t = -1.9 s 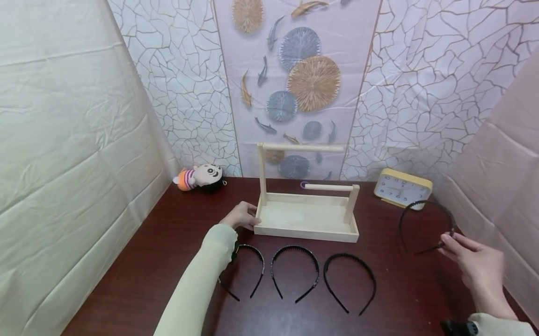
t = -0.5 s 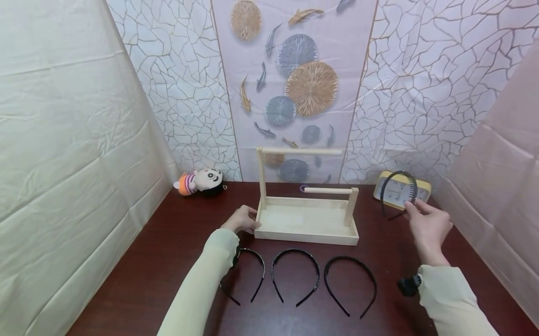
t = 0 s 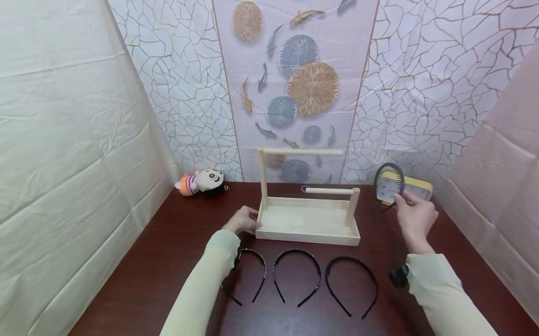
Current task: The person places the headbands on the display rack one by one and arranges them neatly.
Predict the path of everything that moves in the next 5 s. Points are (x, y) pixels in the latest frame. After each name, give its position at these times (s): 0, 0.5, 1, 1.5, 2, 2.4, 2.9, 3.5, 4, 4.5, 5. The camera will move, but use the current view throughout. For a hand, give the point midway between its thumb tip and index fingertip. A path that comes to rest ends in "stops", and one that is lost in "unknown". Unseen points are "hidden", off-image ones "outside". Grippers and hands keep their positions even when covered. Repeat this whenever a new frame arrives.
black toothed headband: (390, 185) (376, 174) (360, 166) (349, 162) (339, 162) (327, 163) (316, 164) (305, 162) (295, 163) (287, 163) (280, 163)
right hand: (404, 190) (391, 180) (374, 172) (363, 168) (350, 167) (337, 170) (327, 171) (316, 170) (306, 171) (298, 170) (290, 172)

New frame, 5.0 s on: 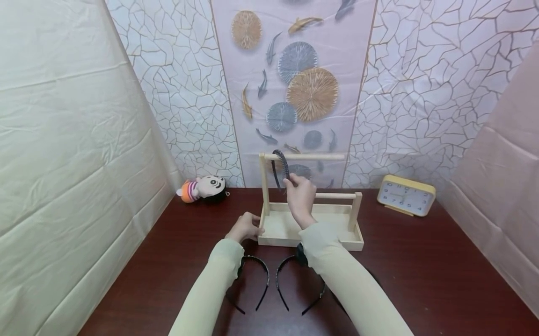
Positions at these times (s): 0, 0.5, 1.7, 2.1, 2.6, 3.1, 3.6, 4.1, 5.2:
right hand: (291, 176) (287, 185) (301, 209) (304, 213) (313, 220) (322, 229) (333, 234) (341, 238) (364, 253)

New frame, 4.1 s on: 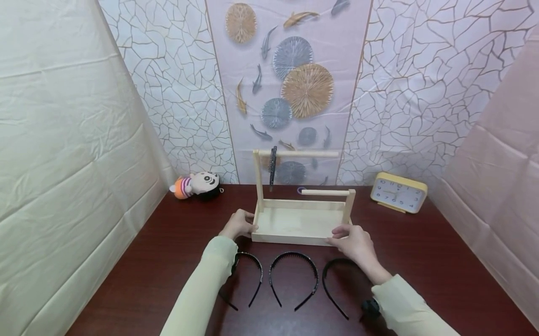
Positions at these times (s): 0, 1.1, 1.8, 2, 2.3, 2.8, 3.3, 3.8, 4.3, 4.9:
black toothed headband: (349, 287) (349, 287) (349, 287) (349, 287) (345, 285) (344, 277) (344, 264) (350, 245) (360, 218) (361, 194)
right hand: (334, 235) (357, 250) (369, 270) (371, 276) (373, 277) (374, 272) (376, 258) (379, 242) (386, 220) (385, 198)

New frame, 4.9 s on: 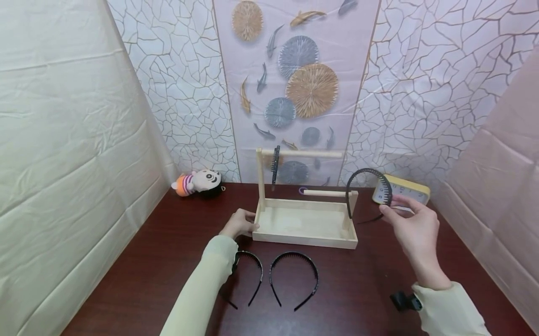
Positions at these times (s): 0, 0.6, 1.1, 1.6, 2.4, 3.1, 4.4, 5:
black toothed headband: (369, 195) (366, 177) (365, 168) (358, 164) (340, 162) (325, 163) (302, 167) (297, 169)
right hand: (389, 200) (382, 182) (380, 173) (374, 169) (355, 167) (338, 167) (313, 171) (307, 172)

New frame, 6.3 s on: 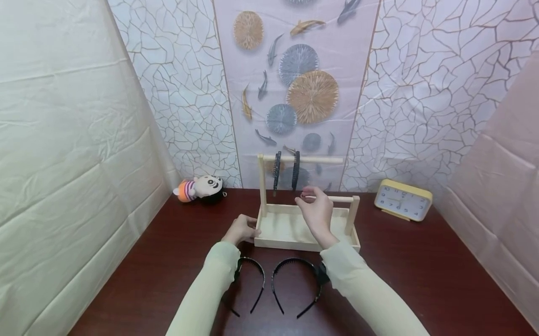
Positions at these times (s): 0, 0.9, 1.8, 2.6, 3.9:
right hand: (304, 193) (305, 212) (316, 245) (322, 275) (319, 265)

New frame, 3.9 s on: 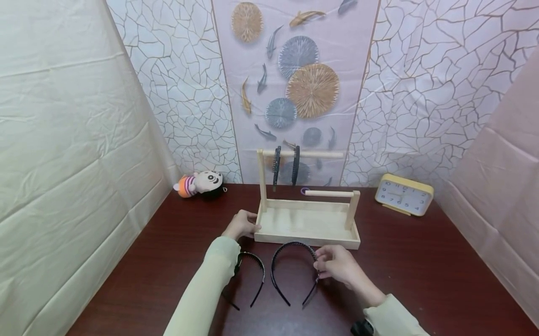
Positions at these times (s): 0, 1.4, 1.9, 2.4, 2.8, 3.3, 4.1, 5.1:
black toothed headband with studs: (296, 272) (293, 235) (297, 222) (301, 212) (306, 208) (312, 207) (324, 207) (340, 207)
right hand: (319, 260) (316, 231) (317, 222) (320, 215) (323, 211) (329, 209) (338, 210) (349, 211)

